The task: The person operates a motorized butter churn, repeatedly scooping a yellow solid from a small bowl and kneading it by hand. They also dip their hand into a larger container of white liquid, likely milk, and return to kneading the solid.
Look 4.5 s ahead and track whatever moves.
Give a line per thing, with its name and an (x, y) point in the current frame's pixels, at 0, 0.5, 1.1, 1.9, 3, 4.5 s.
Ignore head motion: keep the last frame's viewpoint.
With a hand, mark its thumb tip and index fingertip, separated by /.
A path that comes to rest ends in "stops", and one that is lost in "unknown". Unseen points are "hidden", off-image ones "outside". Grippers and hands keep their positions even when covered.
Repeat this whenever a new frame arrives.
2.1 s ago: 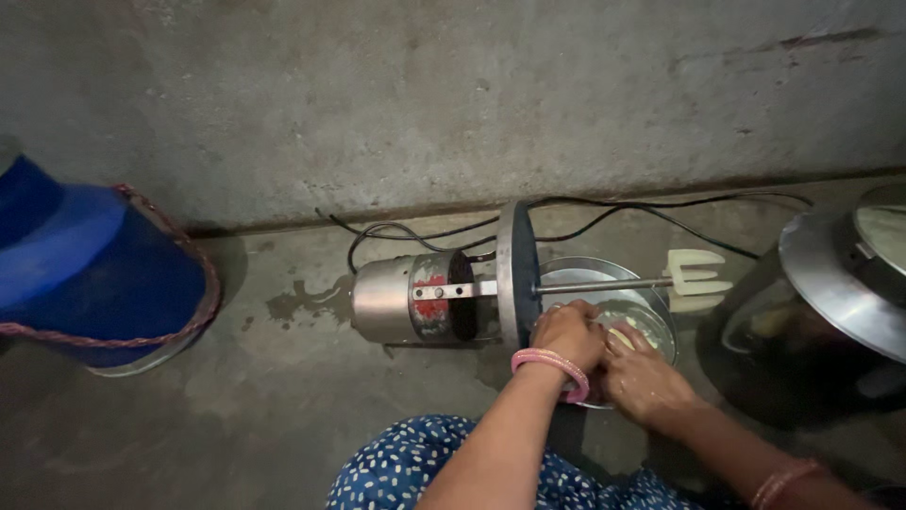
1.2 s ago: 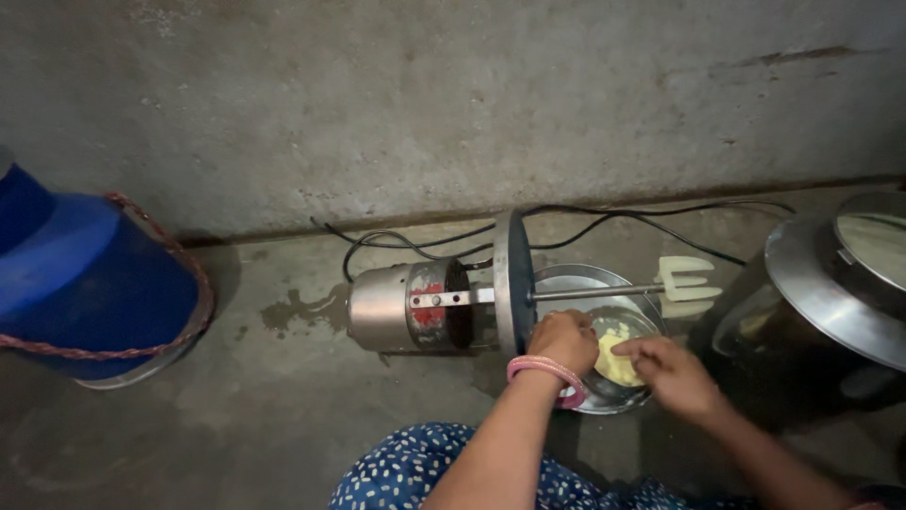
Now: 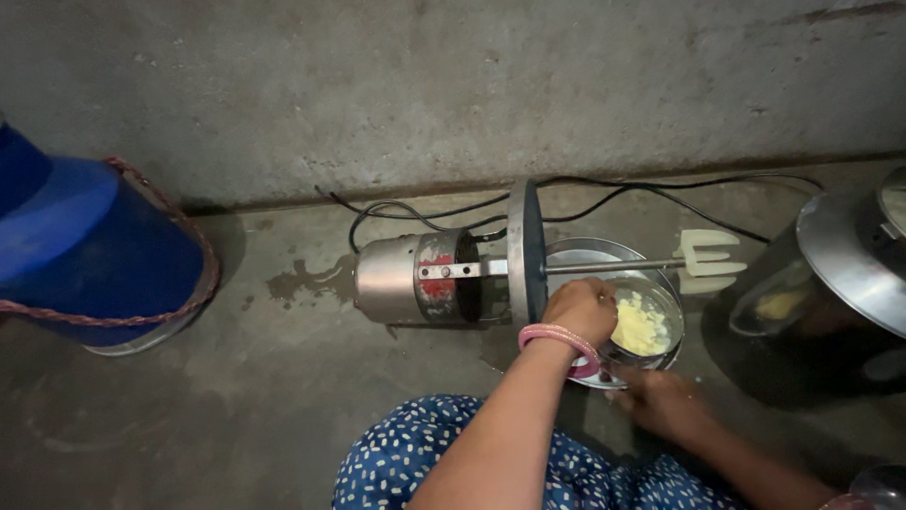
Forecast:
left hand: (608, 301)/(611, 296) (608, 305)/(610, 299) (607, 303)/(610, 296) (627, 285)/(629, 268) (623, 254)/(622, 231) (626, 268)/(634, 262)
right hand: (607, 396)/(600, 368) (607, 399)/(591, 380) (636, 366)/(633, 325) (625, 373)/(632, 322) (696, 314)/(715, 289) (653, 320)/(692, 259)

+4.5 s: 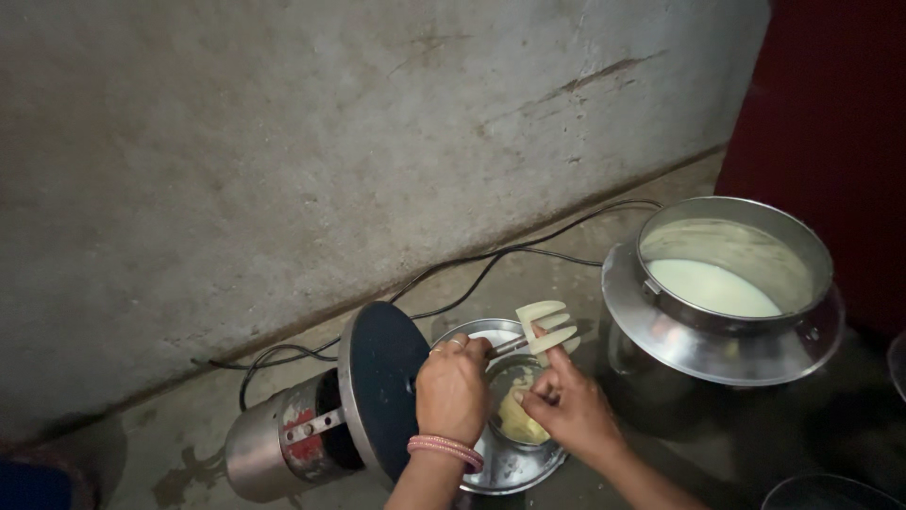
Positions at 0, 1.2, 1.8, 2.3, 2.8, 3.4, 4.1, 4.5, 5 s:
motorized butter churn: (371, 401) (376, 402) (380, 395) (380, 392) (388, 394) (388, 393) (400, 384) (408, 381) (410, 378)
left hand: (476, 363)/(484, 353) (474, 392)/(461, 369) (472, 393)/(468, 374) (472, 389)/(468, 366) (463, 365)/(467, 370) (460, 370)/(464, 366) (458, 364)/(461, 358) (459, 363)/(464, 361) (465, 356)/(471, 360)
right hand: (525, 399)/(540, 327) (585, 373)/(583, 374) (561, 386)/(564, 385) (597, 467)/(567, 421) (546, 335)/(565, 310) (560, 387)/(552, 389) (586, 405)/(609, 427) (585, 364)/(585, 349) (528, 387)/(539, 348)

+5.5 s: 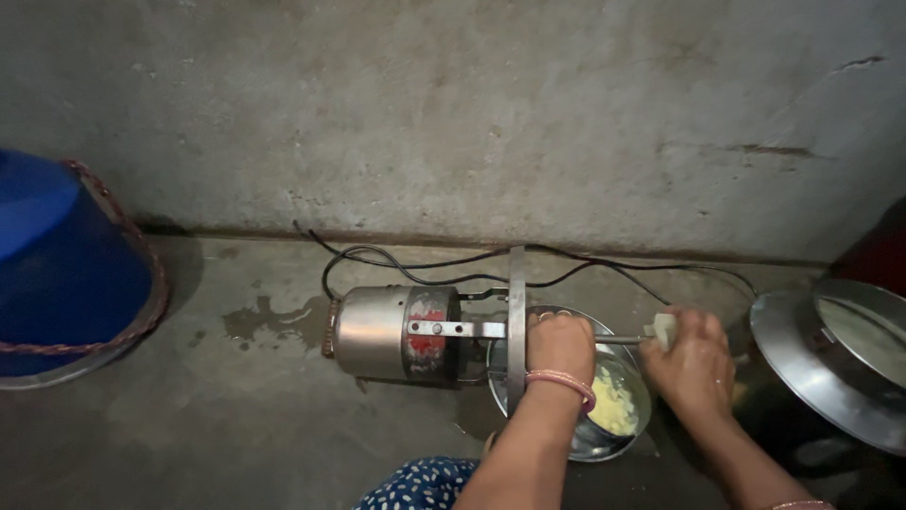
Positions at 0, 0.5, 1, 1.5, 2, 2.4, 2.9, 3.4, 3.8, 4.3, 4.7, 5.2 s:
lump of yellow butter: (612, 405) (612, 405) (612, 405) (612, 405) (612, 405) (612, 405) (612, 405) (612, 405) (612, 405) (612, 405) (592, 407) (583, 419)
left hand: (579, 330)/(574, 337) (578, 329)/(573, 333) (576, 332)/(572, 333) (575, 330)/(571, 326) (575, 329)/(571, 323) (571, 329)/(569, 326) (581, 334)/(578, 330) (578, 402)/(573, 394) (572, 399)/(565, 394) (578, 400)/(573, 382) (579, 396)/(561, 385) (573, 393)/(566, 378)
right hand: (650, 340)/(674, 309) (655, 330)/(676, 320) (648, 343)/(682, 295) (645, 340)/(691, 277) (653, 333)/(691, 295) (669, 321)/(699, 315) (663, 391)/(663, 375) (662, 466)/(636, 406) (687, 481)/(647, 429) (649, 456)/(638, 420) (612, 397)/(611, 373) (587, 378)/(589, 383)

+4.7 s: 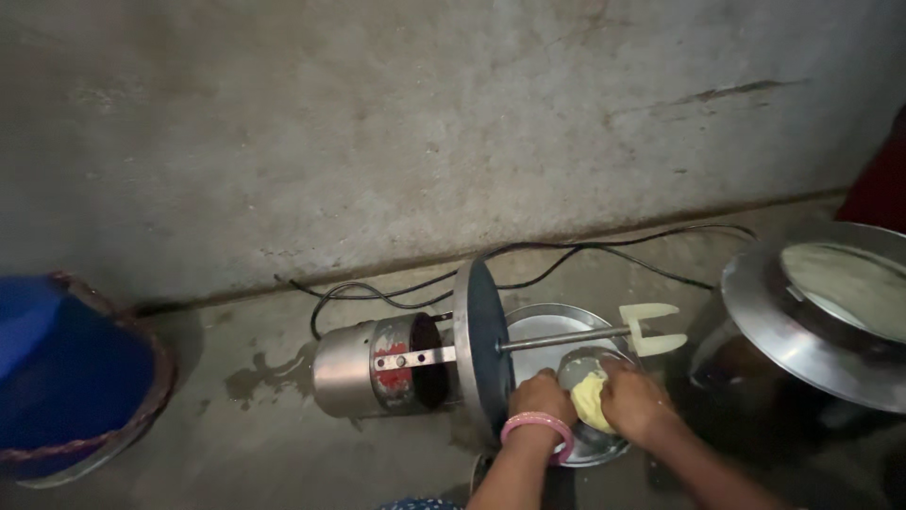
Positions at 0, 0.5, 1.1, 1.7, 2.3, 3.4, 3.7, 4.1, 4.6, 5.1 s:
lump of yellow butter: (590, 401) (590, 412) (595, 419) (587, 416) (600, 414) (597, 416) (603, 416) (600, 413) (594, 415) (585, 406)
left hand: (567, 394)/(551, 385) (559, 393)/(554, 377) (557, 382)/(559, 363) (554, 379)/(562, 363) (555, 374)/(560, 359) stops
right hand: (608, 387)/(606, 362) (587, 370)/(592, 374) (570, 384)/(567, 384) (602, 418)/(590, 412) (608, 382)/(585, 365) (606, 413)/(587, 416) (639, 415)/(597, 411) (605, 389)/(592, 380) (604, 422)/(583, 406) (596, 395)/(578, 381)

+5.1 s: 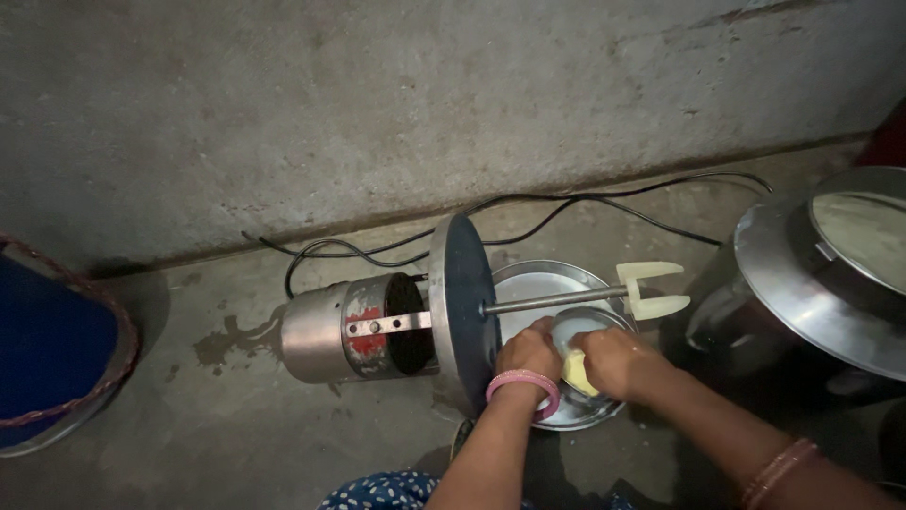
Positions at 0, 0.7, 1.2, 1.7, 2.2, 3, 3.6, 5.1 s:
lump of yellow butter: (579, 373) (584, 381) (582, 385) (585, 379) (579, 388) (585, 369) (589, 371) (576, 344)
right hand: (592, 361)/(573, 346) (563, 349)/(568, 355) (592, 384)/(565, 368) (607, 363)/(577, 357) (566, 371)/(558, 363) (590, 387)/(587, 361) (592, 335)/(586, 321) (607, 345)/(593, 327)

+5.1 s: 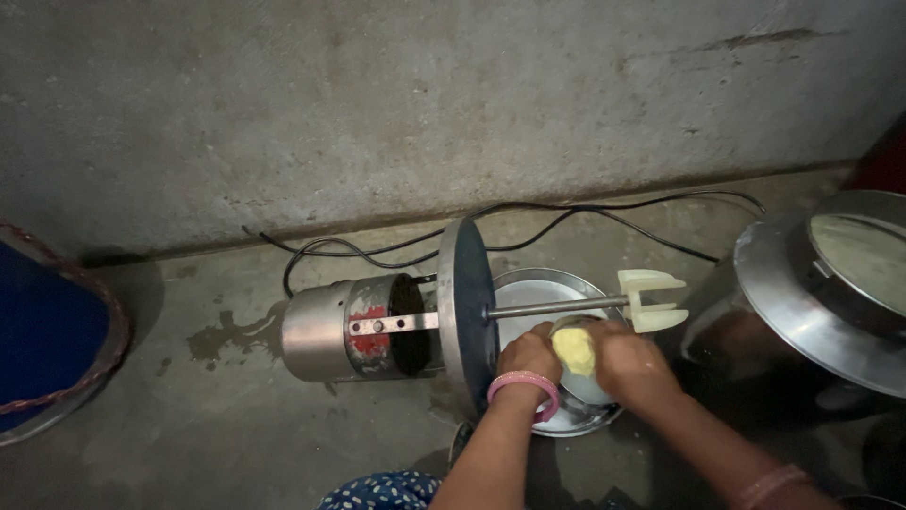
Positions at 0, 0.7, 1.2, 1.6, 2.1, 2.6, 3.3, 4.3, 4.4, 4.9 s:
lump of yellow butter: (573, 350) (573, 374) (588, 384) (586, 386) (587, 382) (591, 382) stops
left hand: (547, 345)/(554, 332) (550, 346)/(553, 335) (546, 342)/(551, 328) (545, 343)/(551, 329) (550, 346)/(551, 327) (550, 356)/(553, 327) (552, 359)/(549, 333) (562, 375)/(535, 349) (550, 374)/(534, 347) (548, 363)/(539, 339)
right hand: (603, 352)/(590, 333) (589, 368)/(553, 347) (612, 377)/(577, 363) (613, 391)/(573, 373) (601, 350)/(593, 343) (606, 329)/(592, 333) (565, 339)/(565, 354) (620, 347)/(613, 371) (614, 348)/(620, 368) (620, 356)/(625, 366)

